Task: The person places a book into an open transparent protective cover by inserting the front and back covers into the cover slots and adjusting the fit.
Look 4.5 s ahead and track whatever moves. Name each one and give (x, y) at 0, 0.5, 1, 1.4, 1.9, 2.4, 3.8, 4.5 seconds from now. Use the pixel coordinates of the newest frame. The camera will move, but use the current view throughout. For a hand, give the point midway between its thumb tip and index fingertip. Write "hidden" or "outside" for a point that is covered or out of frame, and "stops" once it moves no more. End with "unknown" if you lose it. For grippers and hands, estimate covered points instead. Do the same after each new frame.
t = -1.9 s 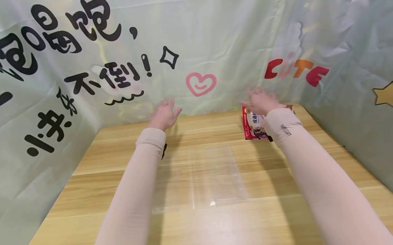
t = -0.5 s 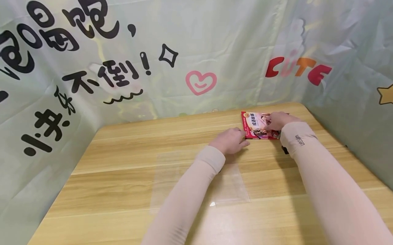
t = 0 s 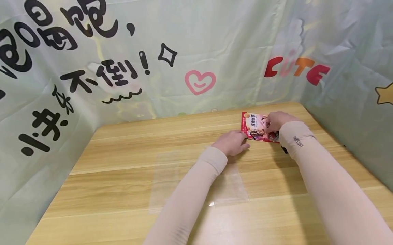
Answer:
red illustrated storybook: (266, 127) (268, 132) (270, 141) stops
left hand: (252, 144) (247, 145) (248, 145) (249, 144) (250, 143) (251, 143) (252, 144) (261, 142)
right hand: (272, 132) (278, 133) (281, 136) (284, 137) (284, 138) (286, 136) (284, 135) (284, 143)

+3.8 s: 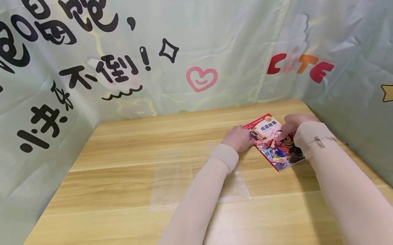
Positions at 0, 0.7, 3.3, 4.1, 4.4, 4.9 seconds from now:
red illustrated storybook: (274, 140) (276, 140) (272, 130) (268, 127) (261, 129) (250, 132)
left hand: (254, 142) (264, 141) (260, 132) (251, 133) (245, 138) (233, 150)
right hand: (287, 134) (287, 141) (292, 120) (288, 115) (280, 114) (268, 112)

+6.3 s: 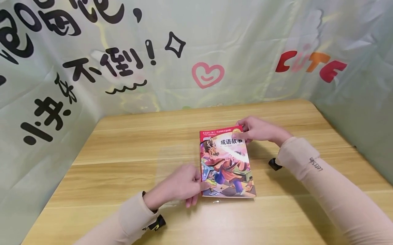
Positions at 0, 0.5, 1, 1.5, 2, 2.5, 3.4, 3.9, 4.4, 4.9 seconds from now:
red illustrated storybook: (225, 161) (224, 167) (223, 168) (223, 168) (223, 168) (234, 162) (238, 157) stops
transparent plastic book cover: (196, 174) (196, 174) (196, 174) (196, 174) (196, 174) (207, 165) (212, 161) stops
left hand: (208, 192) (208, 198) (207, 200) (208, 200) (208, 200) (220, 192) (226, 188) (225, 188) (214, 165) (197, 153)
right hand: (236, 137) (233, 144) (232, 145) (232, 145) (232, 145) (242, 140) (244, 131) (243, 126) (242, 119) (232, 116)

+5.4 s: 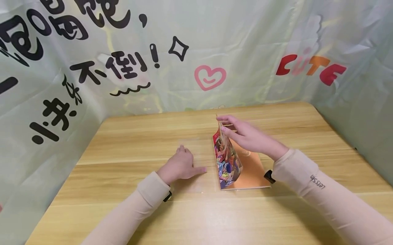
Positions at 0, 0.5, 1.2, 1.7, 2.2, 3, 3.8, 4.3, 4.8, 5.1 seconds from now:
red illustrated storybook: (237, 158) (237, 159) (234, 160) (234, 160) (234, 161) (233, 160) (230, 160) stops
transparent plastic book cover: (212, 163) (211, 164) (209, 164) (207, 164) (205, 165) (203, 165) (197, 165) stops
right hand: (222, 123) (214, 131) (210, 142) (213, 147) (214, 147) (213, 152) (206, 157) stops

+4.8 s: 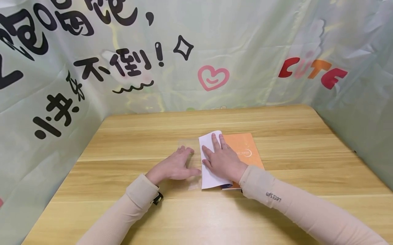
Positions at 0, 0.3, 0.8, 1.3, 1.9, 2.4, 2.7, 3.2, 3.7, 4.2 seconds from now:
red illustrated storybook: (231, 161) (231, 161) (231, 160) (231, 160) (229, 160) (228, 161) (227, 161) (228, 161) (227, 162) (223, 162)
transparent plastic book cover: (197, 164) (197, 164) (197, 165) (194, 164) (193, 164) (192, 164) (191, 164) stops

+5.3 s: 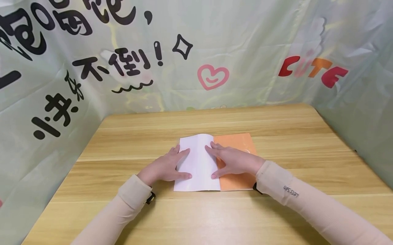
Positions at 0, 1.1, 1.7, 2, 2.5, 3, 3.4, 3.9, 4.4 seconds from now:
transparent plastic book cover: (186, 165) (186, 165) (187, 165) (187, 165) (187, 165) (262, 185) (257, 180) (251, 174) (249, 170)
left hand: (193, 163) (193, 163) (193, 164) (193, 164) (193, 164) (196, 163) (199, 161) (199, 161) (196, 155)
right hand: (211, 162) (230, 148) (242, 143) (243, 141) (249, 142) (257, 142) (255, 135) (235, 130) (224, 131)

